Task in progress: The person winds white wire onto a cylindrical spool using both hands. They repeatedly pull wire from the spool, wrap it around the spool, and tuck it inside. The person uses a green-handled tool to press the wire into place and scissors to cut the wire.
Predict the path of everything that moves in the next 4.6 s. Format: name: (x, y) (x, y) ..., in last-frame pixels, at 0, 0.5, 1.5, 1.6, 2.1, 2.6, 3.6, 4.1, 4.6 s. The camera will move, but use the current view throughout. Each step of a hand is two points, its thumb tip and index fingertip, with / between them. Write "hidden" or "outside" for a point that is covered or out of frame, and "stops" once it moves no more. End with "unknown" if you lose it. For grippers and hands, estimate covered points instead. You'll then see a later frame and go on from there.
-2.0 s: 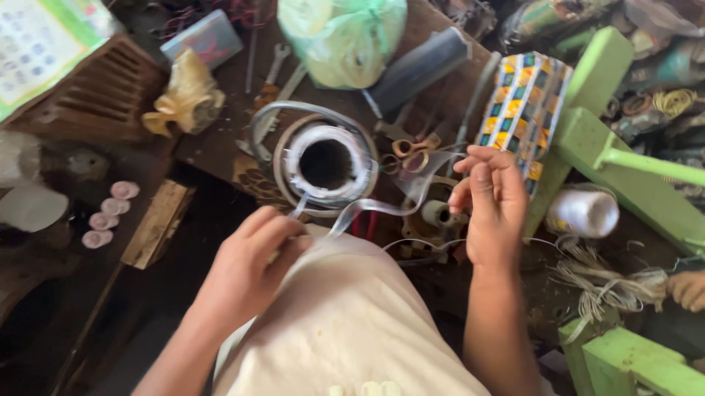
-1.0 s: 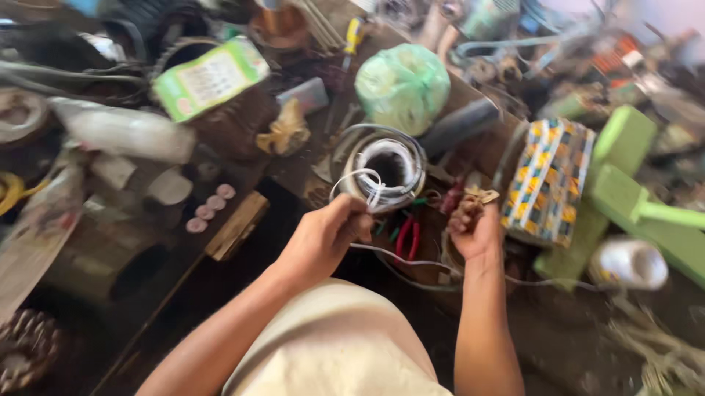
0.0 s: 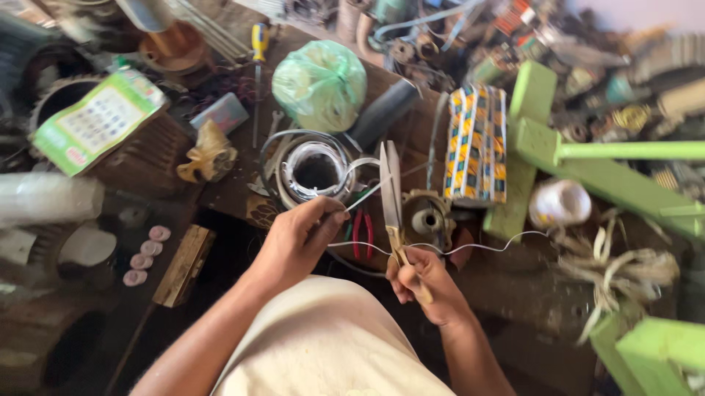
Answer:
brass-handled scissors: (394, 229) (397, 213) (387, 162) (402, 151) stops
white binding wire strip: (361, 192) (362, 196) (349, 210) (352, 217) (319, 236) (318, 277) (324, 215) (309, 206) (312, 211)
left hand: (339, 218)/(339, 212) (338, 214)/(341, 209) (346, 236)/(347, 233) (347, 241)/(350, 239) (319, 270)/(327, 260) (312, 215)/(317, 192) (295, 243)/(311, 226) (292, 233)/(306, 221) (289, 237)/(306, 227)
right hand: (410, 275)/(391, 277) (431, 256)/(412, 258) (394, 191)/(392, 178) (368, 232)/(358, 218) (327, 270)/(317, 259) (311, 389)/outside (327, 172)/(316, 156) (332, 178)/(325, 165) (337, 187)/(326, 175)

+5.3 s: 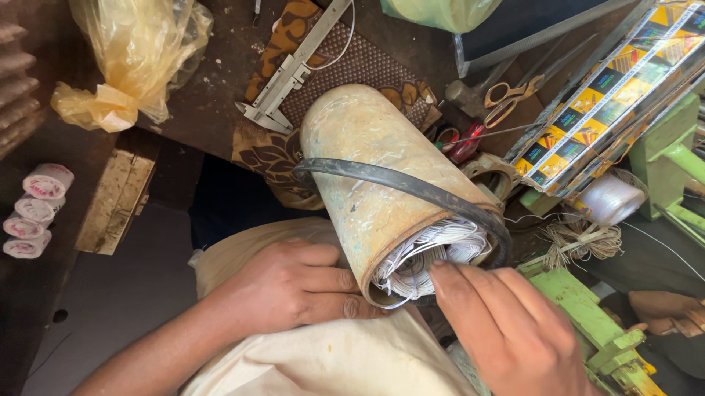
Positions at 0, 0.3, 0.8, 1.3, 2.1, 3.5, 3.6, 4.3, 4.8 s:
white binding wire strip: (397, 304) (396, 304) (392, 306) (405, 300) (403, 297) (397, 314) (384, 320) (412, 333) (386, 302)
left hand: (342, 312)/(379, 306) (342, 310)/(379, 305) (341, 319)/(388, 308) (360, 345)/(403, 326) (367, 332)/(404, 324) (360, 317)/(365, 309) (347, 300)/(346, 291) (324, 314)/(349, 294) (332, 307)/(363, 304)
right hand: (456, 298)/(446, 264) (452, 299)/(446, 271) (437, 271)/(433, 263) (426, 246)/(425, 244) (420, 231)/(417, 227) (424, 338)/(440, 339) (422, 358)/(443, 363) (480, 298)/(506, 300) (435, 261)/(443, 248)

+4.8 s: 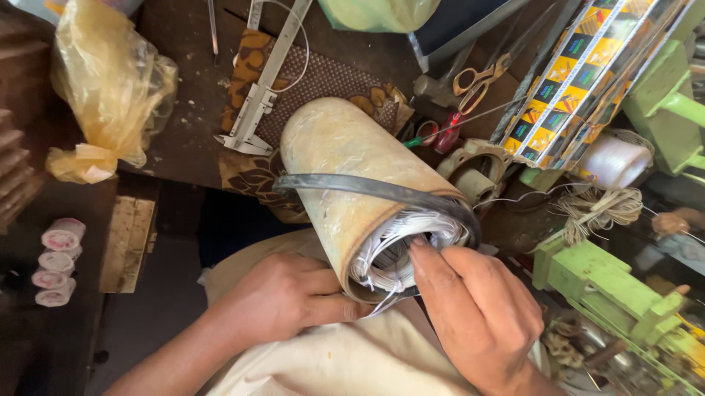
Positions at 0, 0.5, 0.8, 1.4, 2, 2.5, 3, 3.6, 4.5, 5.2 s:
white binding wire strip: (383, 305) (387, 308) (386, 310) (382, 312) (389, 314) (385, 314) (388, 316) (400, 282) (399, 364) (351, 371)
left hand: (336, 317)/(365, 309) (333, 313)/(363, 311) (333, 316)/(364, 313) (336, 322)/(372, 307) (342, 333)/(371, 311) (342, 338)/(369, 310) (350, 336)/(372, 312) (365, 338)/(369, 318) (359, 358)/(370, 359) (368, 370)/(343, 359)
right hand: (422, 258)/(425, 244) (428, 278)/(419, 258) (427, 274)/(419, 253) (420, 265)/(417, 257) (416, 248)/(417, 253) (411, 235)/(412, 239) (402, 230)/(403, 232) (403, 189)/(406, 185) (462, 349)/(463, 338) (389, 385)/(405, 375)

